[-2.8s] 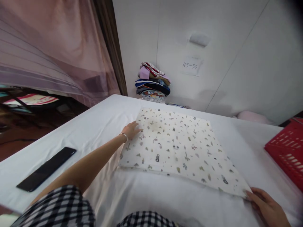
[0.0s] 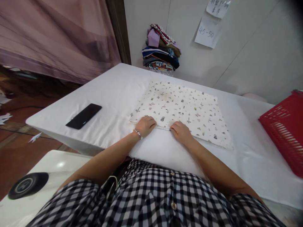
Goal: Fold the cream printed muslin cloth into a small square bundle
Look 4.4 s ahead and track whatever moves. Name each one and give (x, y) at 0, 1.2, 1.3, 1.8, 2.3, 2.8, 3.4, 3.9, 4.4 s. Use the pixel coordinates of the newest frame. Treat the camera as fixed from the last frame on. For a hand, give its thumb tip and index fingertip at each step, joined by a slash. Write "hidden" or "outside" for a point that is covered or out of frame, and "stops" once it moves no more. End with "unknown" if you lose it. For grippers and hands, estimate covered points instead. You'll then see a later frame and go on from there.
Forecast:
left hand: (155, 123)/(157, 125) (155, 127)/(155, 125) (154, 125)/(155, 125) (155, 122)/(154, 122) (161, 128)/(160, 129) (160, 128)/(159, 130) (157, 127)/(156, 129) (148, 127)/(149, 128) (132, 126)/(136, 123)

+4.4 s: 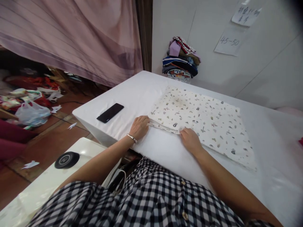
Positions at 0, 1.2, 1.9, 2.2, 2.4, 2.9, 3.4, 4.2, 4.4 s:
cream printed muslin cloth: (202, 120) (202, 120) (200, 120) (195, 115) (192, 112) stops
left hand: (147, 126)/(150, 124) (142, 123)/(145, 118) (143, 121)/(148, 113) (177, 137)/(180, 133) (180, 132)/(179, 132) (180, 131)/(178, 132) stops
right hand: (181, 134)/(180, 135) (181, 135)/(179, 134) (181, 135)/(179, 135) (179, 133)/(179, 134) (180, 133)/(180, 132) (226, 153)/(220, 145) (238, 158)/(230, 149) (256, 157)/(252, 152) (257, 160)/(252, 155)

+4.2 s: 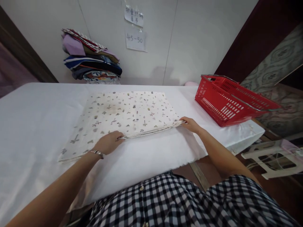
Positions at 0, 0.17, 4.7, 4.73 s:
cream printed muslin cloth: (127, 115) (126, 115) (126, 124) (126, 124)
right hand: (182, 124)/(179, 122) (183, 126)/(180, 124) (147, 94)/(149, 92) (149, 93)/(151, 91)

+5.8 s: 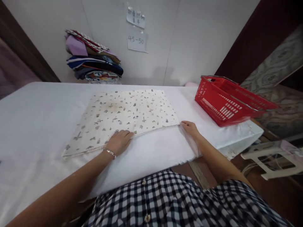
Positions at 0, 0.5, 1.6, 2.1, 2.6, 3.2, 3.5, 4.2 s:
cream printed muslin cloth: (127, 115) (128, 114) (128, 113) (130, 114) (132, 115) (135, 115) (137, 116) (139, 117)
left hand: (130, 138)/(133, 136) (144, 129)/(148, 128) (146, 124)/(147, 121) (152, 132)/(155, 132) (141, 134)/(148, 130) (140, 136)/(144, 135) (141, 138)/(145, 136) (123, 141)/(125, 140)
right hand: (183, 123)/(181, 122) (180, 125)/(176, 121) (177, 122)/(174, 120) (185, 126)/(182, 125) (183, 127)/(179, 125) (177, 129)/(174, 129) (164, 131)/(160, 131) (152, 137)/(148, 138)

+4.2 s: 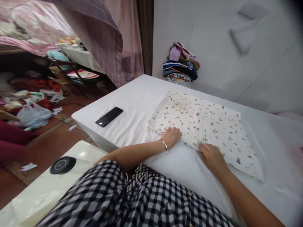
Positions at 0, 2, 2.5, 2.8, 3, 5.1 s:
cream printed muslin cloth: (202, 125) (189, 118) (195, 120) (196, 122) (197, 123) (208, 115)
left hand: (177, 136)/(179, 137) (147, 118)/(145, 119) (151, 121)/(148, 120) (149, 124)/(148, 121) (150, 123)/(148, 121) (201, 134)/(200, 133)
right hand: (204, 152)/(199, 150) (252, 163)/(254, 162) (249, 162)/(255, 167) (246, 168)/(260, 175) (240, 154)/(243, 153) (215, 78)/(214, 79)

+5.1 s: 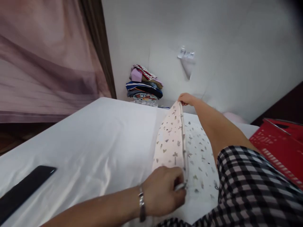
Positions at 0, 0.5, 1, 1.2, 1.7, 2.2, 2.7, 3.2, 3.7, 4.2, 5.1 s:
cream printed muslin cloth: (182, 146) (193, 149) (190, 147) (189, 147) (197, 150) (201, 155) (201, 157) (203, 157) (203, 159) (203, 159) (201, 161)
left hand: (181, 192)/(180, 190) (224, 193)/(222, 191) (237, 187)/(235, 189) (234, 188)/(232, 188) (215, 190)/(216, 179) (184, 192)/(180, 173) (187, 191)/(184, 177) (191, 183)/(185, 175) (180, 190)/(184, 178) (179, 193)/(181, 187) (186, 191)/(180, 192)
right hand: (178, 101)/(178, 102) (202, 120)/(200, 118) (202, 120)/(200, 117) (200, 122)/(200, 119) (208, 139)/(209, 133) (237, 192)/(233, 179) (236, 203)/(228, 191) (235, 203)/(226, 190) (235, 203)/(226, 190) (234, 202)/(226, 188) (224, 195)/(217, 184)

